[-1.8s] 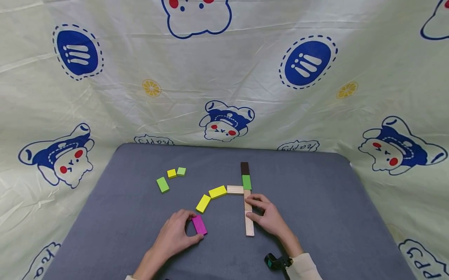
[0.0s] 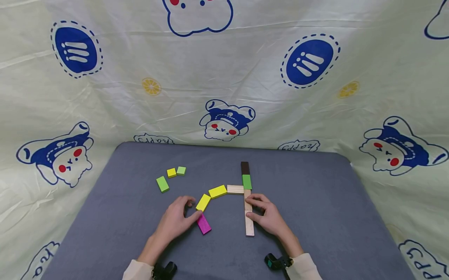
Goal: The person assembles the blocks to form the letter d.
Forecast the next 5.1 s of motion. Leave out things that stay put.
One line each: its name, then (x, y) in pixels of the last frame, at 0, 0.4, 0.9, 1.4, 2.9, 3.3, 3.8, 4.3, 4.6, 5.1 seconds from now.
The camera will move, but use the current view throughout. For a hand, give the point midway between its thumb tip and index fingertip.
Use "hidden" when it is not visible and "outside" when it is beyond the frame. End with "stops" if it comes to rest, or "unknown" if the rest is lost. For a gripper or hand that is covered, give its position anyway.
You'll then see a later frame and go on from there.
left hand: (207, 206) (207, 204) (210, 207) (208, 215) (210, 221) (210, 221) (208, 219) (194, 203) (183, 193) (173, 182)

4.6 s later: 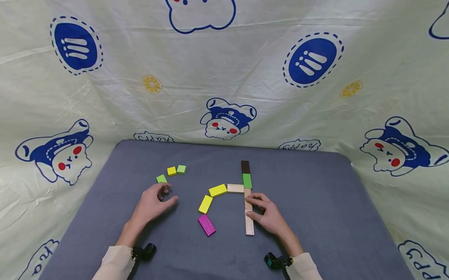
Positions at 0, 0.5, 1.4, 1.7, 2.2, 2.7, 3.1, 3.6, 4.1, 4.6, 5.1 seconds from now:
light green rectangular block: (161, 180) (162, 182) (164, 180) (163, 181) (164, 187) (177, 196) (190, 203) (204, 214) (215, 226) (221, 234) (224, 237)
left hand: (183, 192) (173, 181) (174, 178) (175, 180) (175, 185) (189, 196) (201, 203) (214, 214) (224, 227) (230, 235) (234, 237)

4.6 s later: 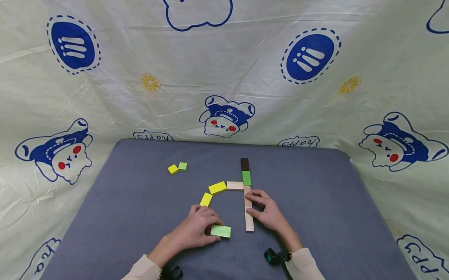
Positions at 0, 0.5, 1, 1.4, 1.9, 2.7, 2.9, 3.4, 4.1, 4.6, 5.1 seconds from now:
left hand: (230, 232) (234, 234) (235, 234) (234, 234) (233, 234) (233, 232) (228, 223) (211, 196) (189, 171) (183, 168) (181, 165)

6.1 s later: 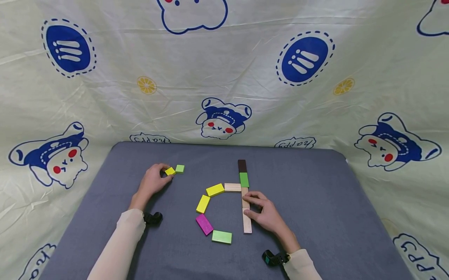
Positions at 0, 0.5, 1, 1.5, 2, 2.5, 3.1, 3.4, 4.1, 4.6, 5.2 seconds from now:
small yellow square block: (170, 171) (169, 173) (174, 179) (181, 185) (191, 192) (199, 199) (209, 208) (217, 216) (233, 235) (237, 239) (238, 240)
left hand: (179, 171) (179, 173) (183, 178) (191, 186) (201, 193) (208, 200) (217, 208) (224, 216) (241, 235) (245, 239) (246, 240)

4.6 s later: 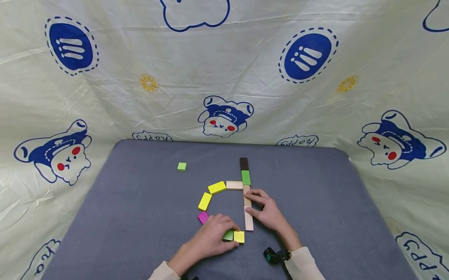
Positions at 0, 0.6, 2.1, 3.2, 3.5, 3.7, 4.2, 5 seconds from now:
left hand: (247, 236) (248, 237) (231, 201) (192, 163) (190, 163) (190, 163) (191, 165) (191, 167)

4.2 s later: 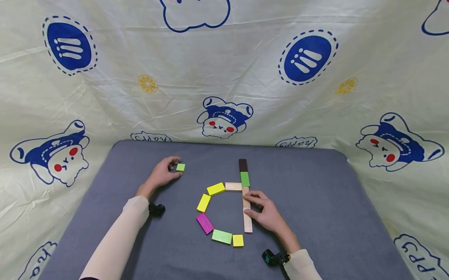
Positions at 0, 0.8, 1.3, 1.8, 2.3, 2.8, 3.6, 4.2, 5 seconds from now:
small light green square block: (180, 167) (181, 167) (181, 168) (181, 169) (191, 171) (204, 181) (228, 216) (241, 230) (249, 237)
left hand: (190, 166) (190, 168) (191, 168) (192, 170) (201, 172) (213, 184) (238, 217) (251, 231) (258, 237)

